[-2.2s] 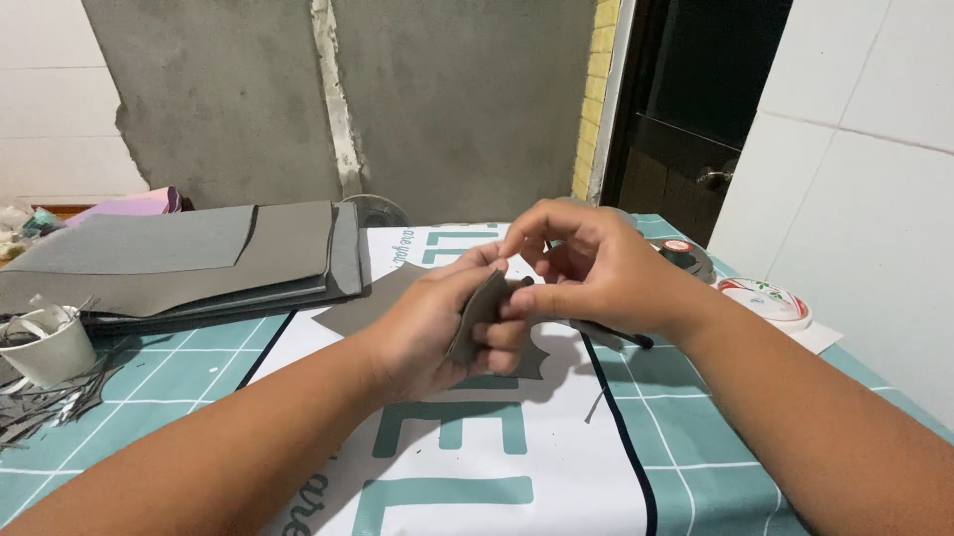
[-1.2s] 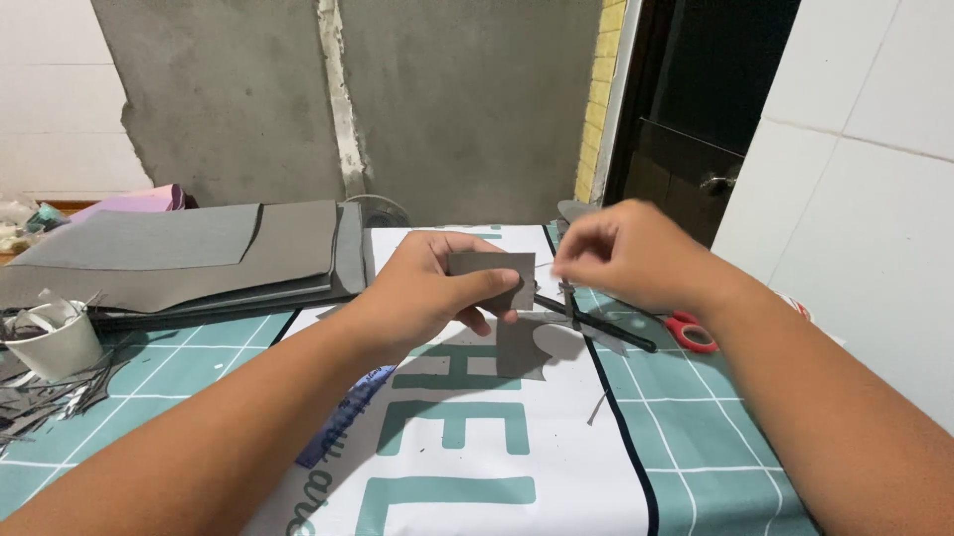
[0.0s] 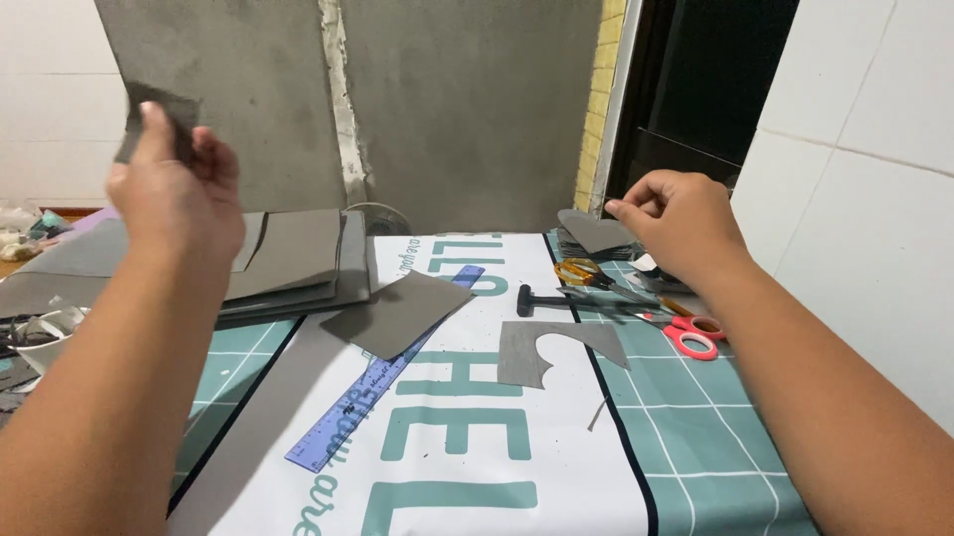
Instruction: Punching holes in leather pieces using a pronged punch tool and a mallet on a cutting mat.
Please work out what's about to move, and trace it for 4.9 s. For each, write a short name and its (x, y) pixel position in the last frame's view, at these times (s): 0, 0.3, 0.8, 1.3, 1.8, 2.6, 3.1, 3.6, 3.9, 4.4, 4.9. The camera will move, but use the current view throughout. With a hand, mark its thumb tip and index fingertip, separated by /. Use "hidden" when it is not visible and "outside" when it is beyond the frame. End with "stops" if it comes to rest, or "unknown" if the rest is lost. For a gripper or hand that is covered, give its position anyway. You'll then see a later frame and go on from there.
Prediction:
small gray stitched leather piece: (158, 125) (131, 156) (163, 167) (286, 184) (486, 247) (486, 266) (488, 269) (490, 272) (491, 283) (514, 264) (514, 271)
sewing needle with thread: (604, 205) (617, 206) (648, 195) (606, 220) (532, 263) (536, 290) (546, 270) (547, 271) (548, 274) (540, 275) (549, 276)
left hand: (154, 101)/(155, 127) (121, 142)/(113, 172) (157, 159)/(136, 180) (302, 176)/(294, 178) (507, 231)/(517, 238) (510, 258)/(526, 243) (514, 259)/(529, 241) (517, 264)/(532, 243) (522, 282)/(540, 265) (506, 255)/(514, 269) (509, 267)/(522, 273)
right hand: (613, 205)/(620, 221) (623, 209)/(635, 225) (652, 192)/(653, 204) (658, 171)/(639, 170) (570, 235)/(568, 203) (561, 287)/(559, 307) (564, 282)/(564, 306) (564, 287)/(568, 306) (557, 282)/(562, 304) (535, 283)/(531, 274) (565, 284)/(563, 258)

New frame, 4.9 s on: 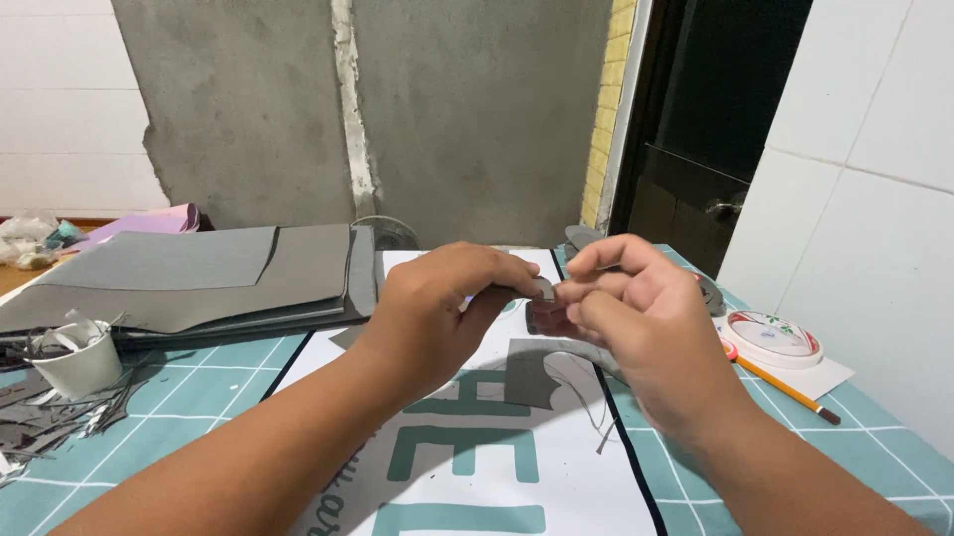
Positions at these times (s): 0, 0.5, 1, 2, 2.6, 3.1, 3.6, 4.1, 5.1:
small gray stitched leather piece: (525, 289) (509, 294) (511, 301) (514, 309) (512, 307) (517, 318) (510, 302) stops
sewing needle with thread: (559, 293) (552, 287) (563, 270) hidden (570, 304) (564, 303) (558, 302) hidden hidden
left hand: (520, 285)/(533, 291) (536, 306)/(541, 286) (534, 296)/(552, 290) (536, 303)/(551, 300) (536, 302)/(546, 304) (543, 318)/(558, 312) (532, 296)/(546, 293) (538, 305)/(551, 305) (534, 300)/(541, 300)
right hand: (575, 301)/(573, 275) (555, 279)/(544, 289) (577, 259)/(579, 276) (616, 279)/(587, 263) (570, 292)/(574, 307) (594, 317)/(570, 300) (558, 308)/(559, 315) (593, 328)/(556, 310) (569, 343)/(532, 318)

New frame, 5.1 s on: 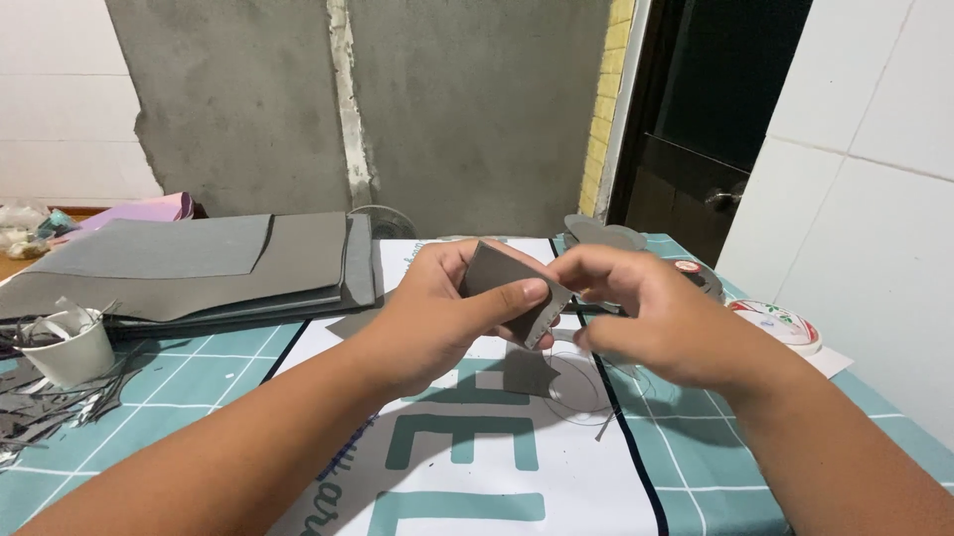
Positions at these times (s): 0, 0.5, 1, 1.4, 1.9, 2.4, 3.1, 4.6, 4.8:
small gray stitched leather piece: (516, 293) (517, 293) (496, 280) (462, 259) (455, 259) (474, 254) (517, 296) (546, 309) (548, 309)
sewing needle with thread: hidden (579, 275) (623, 249) (603, 294) (618, 420) (664, 321) (625, 352) (576, 294) (576, 292)
left hand: (541, 288)/(548, 289) (546, 290)/(557, 284) (511, 268)/(530, 249) (492, 266)/(496, 248) (474, 263)/(483, 257) (474, 252)/(477, 255) (507, 287)/(516, 272) (546, 286)/(546, 282) (548, 287)/(548, 281)
right hand: (575, 333)/(537, 307) (593, 264)/(597, 278) (641, 236)/(655, 258) (604, 289)/(611, 300) (624, 431)/(626, 427) (664, 323)/(687, 337) (634, 345)/(657, 370) (587, 322)/(592, 332) (590, 323)/(593, 328)

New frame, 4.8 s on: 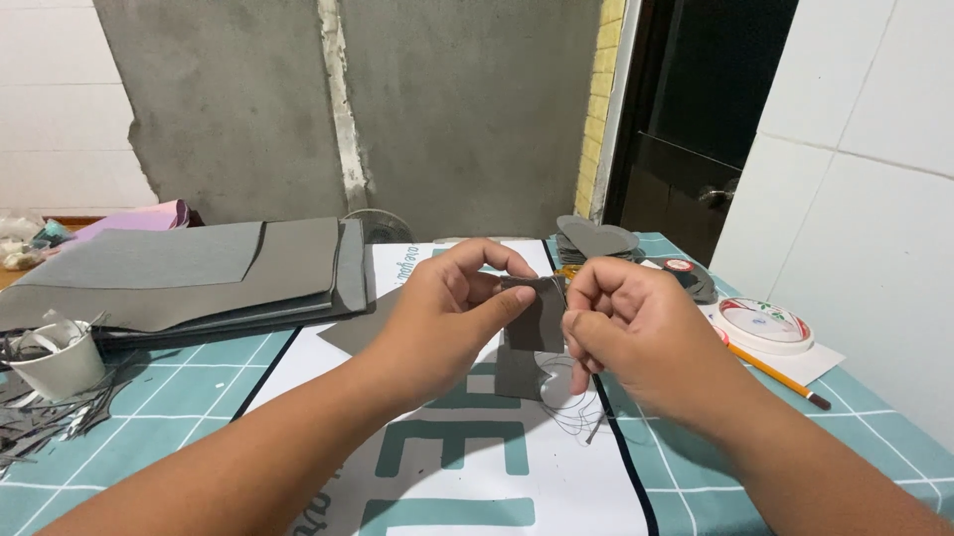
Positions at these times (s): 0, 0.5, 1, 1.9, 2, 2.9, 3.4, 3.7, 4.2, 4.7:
small gray stitched leather piece: (532, 313) (534, 314) (530, 299) (546, 295) (548, 296) (524, 293) (511, 292) (519, 312) (533, 326) (531, 329)
sewing needle with thread: (560, 295) (562, 295) (559, 300) (550, 283) (551, 284) hidden hidden (619, 284) (563, 309) hidden
left hand: (532, 291)/(532, 285) (530, 291)/(532, 286) (518, 289)/(534, 284) (521, 291)/(543, 308) (519, 297)/(543, 305) (541, 323)/(549, 331) (525, 300)/(528, 298) (526, 306)/(535, 295) (539, 305)/(544, 308) (538, 308)/(544, 309)
right hand: (575, 325)/(578, 331) (578, 324)/(579, 331) (565, 319)/(571, 324) (558, 307)/(565, 261) (559, 301)/(571, 261) (621, 247)/(609, 245) (663, 314)/(648, 335) (634, 281)/(616, 268) (575, 310)/(569, 325) (597, 323)/(551, 294)

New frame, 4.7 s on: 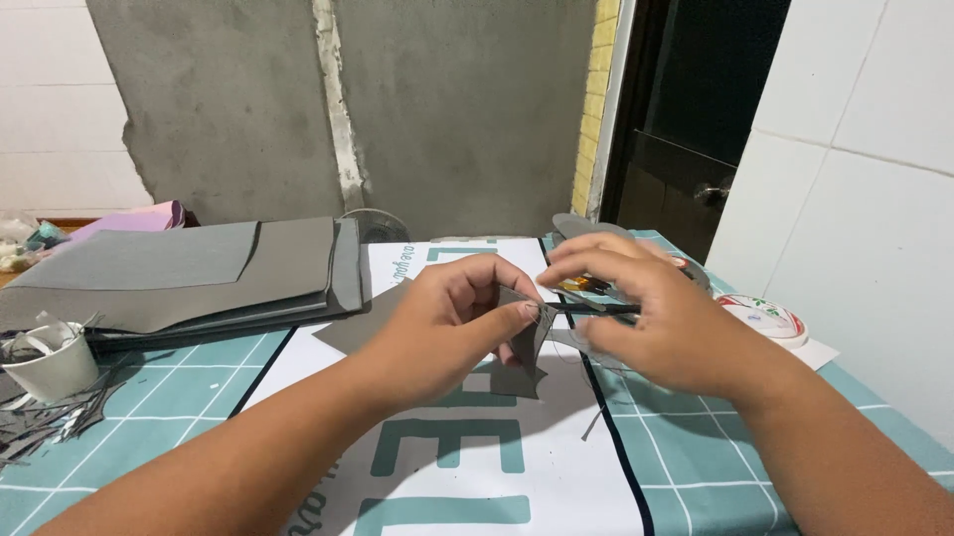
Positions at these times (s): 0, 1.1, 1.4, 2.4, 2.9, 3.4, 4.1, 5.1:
small gray stitched leather piece: (526, 328) (530, 337) (531, 331) (499, 311) (506, 280) (478, 249) (475, 246) (373, 202)
sewing needle with thread: hidden (554, 320) (561, 316) (603, 279) (592, 314) (636, 324) (617, 361) (652, 206)
left hand: (533, 307)/(539, 308) (541, 316)/(544, 322) (537, 306)/(542, 316) (496, 274)/(516, 262) (499, 294)/(507, 234) (472, 267)/(480, 270) (480, 254)/(452, 296) (385, 203)/(353, 229)
right hand: (592, 321)/(546, 293) (556, 335)/(548, 339) (568, 322)/(572, 337) (615, 274)/(610, 288) (613, 322)/(606, 328) (661, 303)/(658, 321) (638, 362)/(639, 379) (658, 216)/(676, 189)

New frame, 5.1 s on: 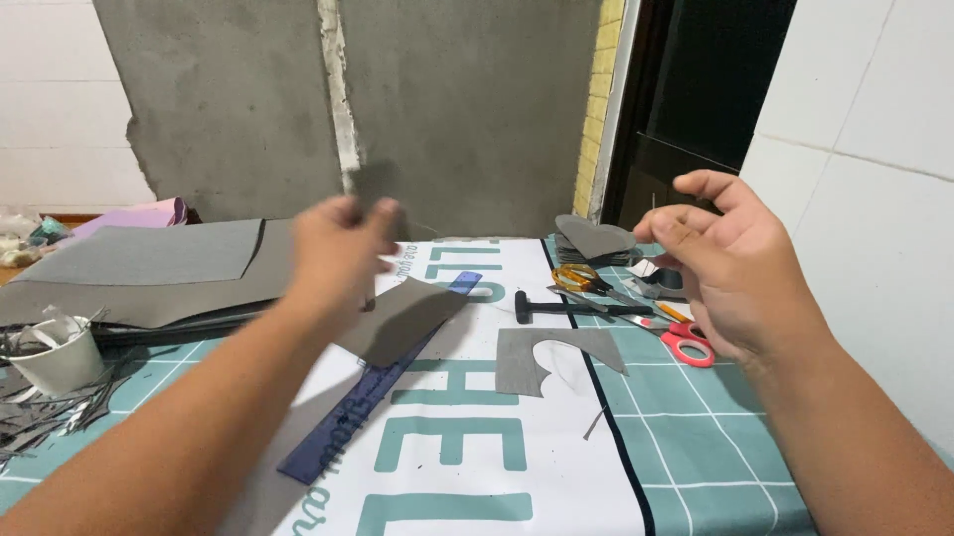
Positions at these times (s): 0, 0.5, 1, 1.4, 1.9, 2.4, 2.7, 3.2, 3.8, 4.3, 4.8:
small gray stitched leather piece: (377, 201) (145, 184) (192, 172) (491, 231) (519, 256) (507, 253) (510, 256) (513, 259) (514, 261) (525, 289) (520, 313)
sewing needle with thread: (653, 208) (720, 188) (706, 192) (583, 276) (565, 300) (561, 306) (562, 305) (563, 306) (564, 306) (567, 300) (561, 296)
left hand: (388, 202)/(357, 228) (148, 226)/(160, 196) (223, 181)/(190, 186) (509, 249)/(505, 225) (537, 277)/(547, 281) (526, 266)/(530, 273) (529, 269)/(532, 271) (530, 271)/(534, 276) (532, 275)/(535, 275) (534, 305)/(553, 297) (490, 303)/(552, 294)
right hand: (659, 218)/(678, 191) (717, 201)/(751, 196) (704, 210)/(729, 186) (595, 274)/(582, 282) (567, 295)/(567, 321) (573, 312)/(552, 322) (581, 314)/(560, 322) (579, 312)/(564, 326) (575, 312)/(564, 327) (581, 310)/(560, 319) (569, 306)/(553, 309)

